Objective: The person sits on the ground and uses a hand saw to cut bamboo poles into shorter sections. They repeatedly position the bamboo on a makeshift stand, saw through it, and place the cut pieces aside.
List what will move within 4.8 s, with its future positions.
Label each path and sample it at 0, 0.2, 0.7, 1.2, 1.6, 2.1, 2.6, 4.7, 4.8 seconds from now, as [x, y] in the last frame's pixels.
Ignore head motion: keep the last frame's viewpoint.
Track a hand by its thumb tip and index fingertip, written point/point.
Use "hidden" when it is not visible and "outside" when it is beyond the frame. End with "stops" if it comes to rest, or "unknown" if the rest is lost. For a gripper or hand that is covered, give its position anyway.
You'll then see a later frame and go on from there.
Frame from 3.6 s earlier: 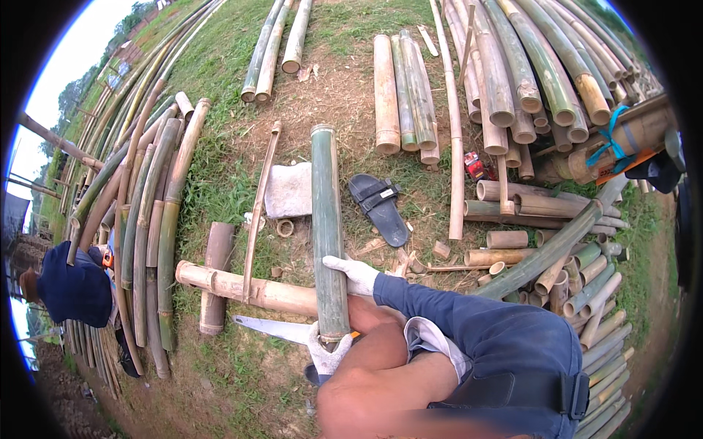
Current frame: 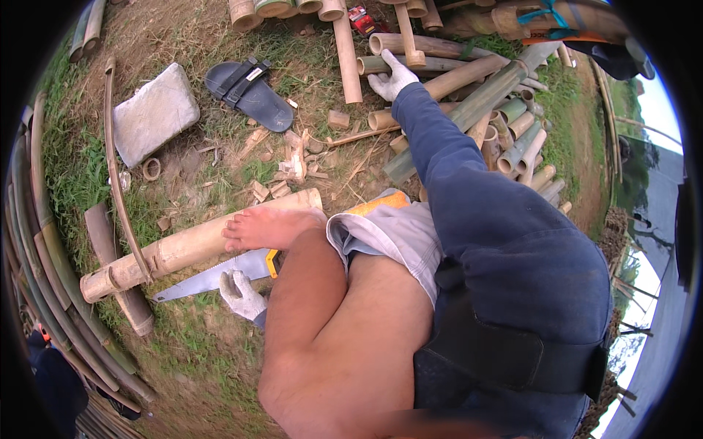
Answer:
long thin bamboo pole: [450, 66] [447, 65] [430, 72] [358, 100] [344, 100] [272, 186] [226, 246] [164, 278] [164, 276]
right hand: [384, 52]/[382, 61] [384, 52]/[378, 59] [347, 65]/[342, 74] [222, 147]/[219, 162] [331, 105]/[317, 119] [264, 170]/[249, 197] [210, 263]/[213, 284] [178, 216]/[160, 224] [174, 213]/[156, 219]

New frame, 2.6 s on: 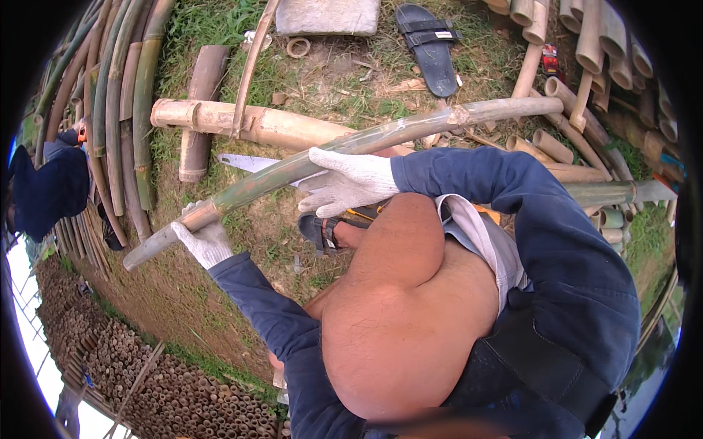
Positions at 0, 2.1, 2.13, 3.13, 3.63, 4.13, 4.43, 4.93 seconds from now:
long thin bamboo pole: [341, 150] [274, 125] [274, 125] [258, 127] [253, 129] [249, 141] [248, 144] [251, 139]
hand saw with yellow and black handle: [275, 168] [275, 168] [275, 168] [275, 168] [275, 168] [315, 182] [314, 220] [384, 201]
left hand: [170, 228]/[184, 209] [289, 200]/[259, 189] [288, 197]/[261, 188] [276, 169]/[252, 169] [271, 174]/[250, 169] [270, 174]/[249, 167] [270, 176]/[247, 169] [273, 169]/[251, 165]
right hand: [315, 155]/[298, 175] [303, 99]/[281, 94] [301, 94]/[280, 88] unknown

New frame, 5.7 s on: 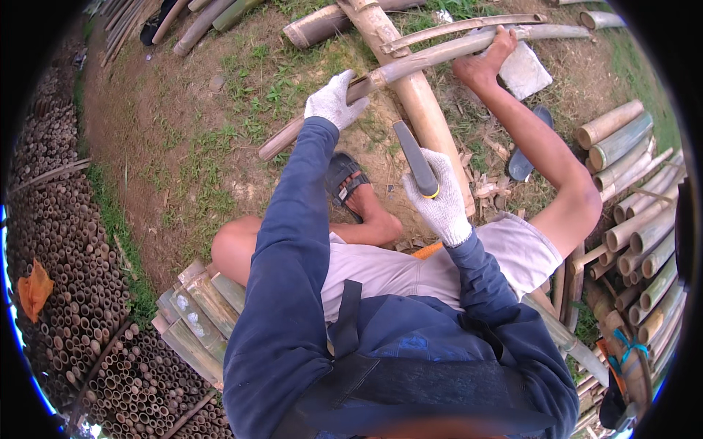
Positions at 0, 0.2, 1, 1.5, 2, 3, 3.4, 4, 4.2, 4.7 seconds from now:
hand saw with yellow and black handle: [393, 123] [396, 121] [405, 125] [381, 90] [365, 63] [422, 141] [386, 96] [388, 97] [384, 90] [385, 91]
left hand: [367, 99]/[350, 71] [371, 96]/[362, 73] [370, 97]/[361, 71] [364, 93]/[347, 83] [359, 93]/[346, 85] [359, 91]/[347, 85] [361, 99]/[352, 93] [361, 92]/[350, 83] stops
right hand: [403, 179]/[416, 152] [409, 180]/[425, 148] [435, 202]/[443, 173] [409, 158]/[418, 128] [395, 128]/[403, 101] [456, 221]/[465, 191] [412, 166]/[418, 137] [407, 149]/[415, 118] [412, 158]/[420, 129] [413, 153]/[419, 125]

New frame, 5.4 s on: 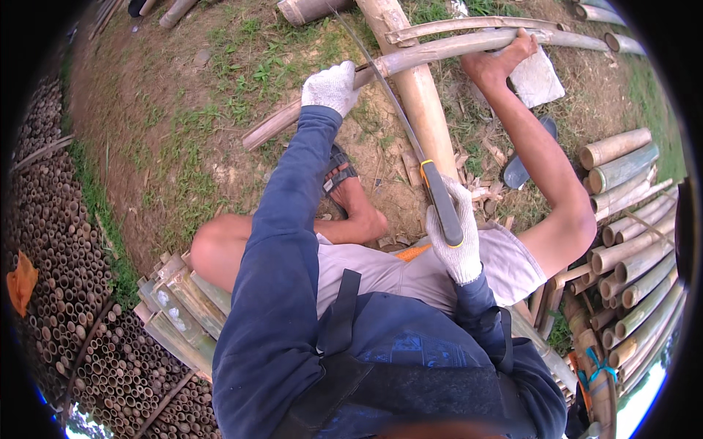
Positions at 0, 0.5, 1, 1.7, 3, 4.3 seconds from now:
long thin bamboo pole: [426, 52] [430, 49] [432, 51] [439, 49] stops
hand saw with yellow and black handle: [404, 123] [389, 93] [402, 123] [396, 107] [396, 104] [391, 96]
left hand: [357, 84]/[347, 73] [357, 84]/[346, 72] [358, 87]/[348, 77] [352, 90]/[336, 81] stops
right hand: [432, 214]/[443, 182] [408, 157]/[417, 128] [428, 205]/[437, 177] [411, 180]/[426, 157] [420, 181]/[430, 158] [407, 164]/[418, 139]

